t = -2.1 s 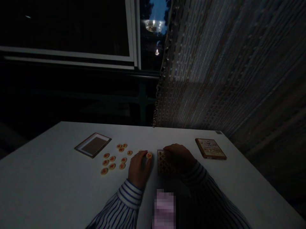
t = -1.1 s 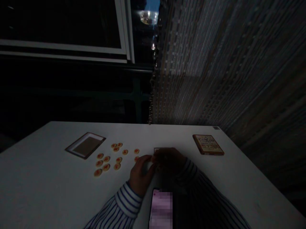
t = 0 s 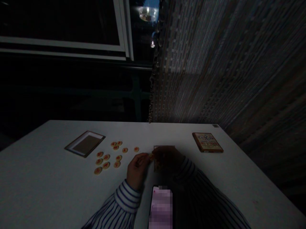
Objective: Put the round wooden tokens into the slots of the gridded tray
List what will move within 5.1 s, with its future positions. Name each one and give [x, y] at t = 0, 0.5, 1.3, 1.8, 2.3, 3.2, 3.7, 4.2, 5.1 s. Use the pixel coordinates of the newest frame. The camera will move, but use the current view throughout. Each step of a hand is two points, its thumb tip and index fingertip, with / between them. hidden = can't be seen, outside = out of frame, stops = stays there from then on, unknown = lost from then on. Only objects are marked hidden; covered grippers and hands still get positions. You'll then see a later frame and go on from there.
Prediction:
left hand: [150, 157]/[147, 155] [150, 158]/[148, 155] [149, 157]/[148, 155] [150, 158]/[147, 155] [150, 158]/[149, 157] [152, 162]/[151, 159] stops
right hand: [155, 155]/[152, 155] [153, 157]/[152, 156] [152, 159]/[151, 156] [152, 160]/[151, 154] [157, 158]/[157, 156] [163, 165]/[165, 162] [161, 166]/[165, 162] stops

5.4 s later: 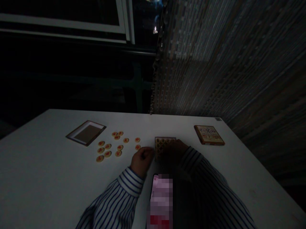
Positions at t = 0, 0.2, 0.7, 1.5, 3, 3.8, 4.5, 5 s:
left hand: [153, 153]/[153, 151] [154, 153]/[153, 151] [153, 153]/[153, 151] [153, 154]/[153, 151] [156, 160]/[158, 151] [155, 157]/[156, 151] [153, 155]/[155, 154] [151, 154]/[152, 152]

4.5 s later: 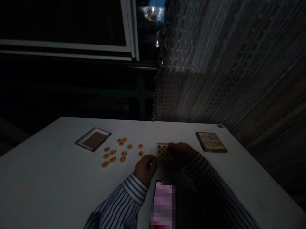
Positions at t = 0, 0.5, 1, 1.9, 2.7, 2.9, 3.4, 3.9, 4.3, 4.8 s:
left hand: [155, 161]/[157, 160] [153, 160]/[154, 159] [155, 166]/[157, 165] [136, 178]/[140, 173] [101, 155]/[102, 152] [103, 156]/[103, 153] [103, 157]/[105, 153] [105, 158]/[107, 153] [104, 156]/[106, 152] [102, 156]/[103, 151]
right hand: [169, 159]/[170, 150] [163, 154]/[163, 152] [162, 153]/[162, 151] [157, 156]/[156, 154] [136, 153]/[137, 154] [128, 154]/[128, 154] [115, 153]/[112, 153] [110, 156]/[108, 153] [111, 156]/[105, 152] [111, 152]/[102, 151]

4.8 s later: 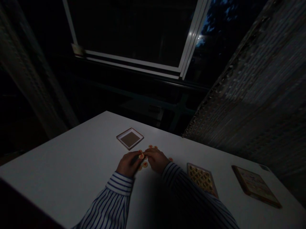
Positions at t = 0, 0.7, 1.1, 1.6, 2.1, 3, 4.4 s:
round wooden token with red character: [142, 156] [145, 160] [148, 161] [159, 165] [174, 168] [184, 167] [192, 173]
left hand: [142, 158]/[142, 154] [144, 163]/[145, 156] [148, 165]/[147, 157] [160, 169]/[159, 161] [174, 171]/[173, 163] [185, 171]/[184, 164] [191, 177]/[190, 169]
right hand: [149, 158]/[141, 153] [154, 161]/[143, 157] [161, 162]/[154, 157] [180, 166]/[173, 160] [190, 170]/[183, 162] [197, 168]/[191, 162] unknown

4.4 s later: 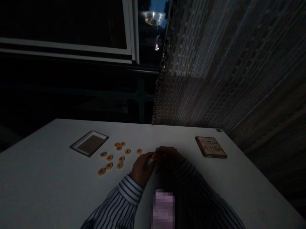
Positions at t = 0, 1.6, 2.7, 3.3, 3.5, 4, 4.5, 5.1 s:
left hand: [154, 161]/[154, 154] [152, 158]/[152, 156] [153, 161]/[154, 158] [153, 163]/[154, 160] stops

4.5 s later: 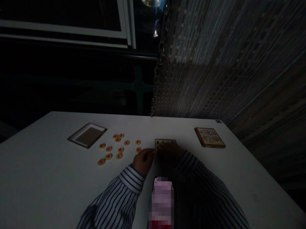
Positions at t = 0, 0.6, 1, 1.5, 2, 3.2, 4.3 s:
left hand: [152, 153]/[154, 150] [153, 154]/[154, 151] [152, 154]/[154, 151] [152, 154]/[154, 151] [152, 154]/[154, 151] [153, 154]/[154, 151] [121, 141]/[123, 138]
right hand: [160, 156]/[162, 156] [160, 157]/[162, 158] [160, 157]/[162, 157] [160, 157]/[163, 156] [160, 157]/[162, 157] [172, 148]/[171, 147] [155, 142]/[157, 144]

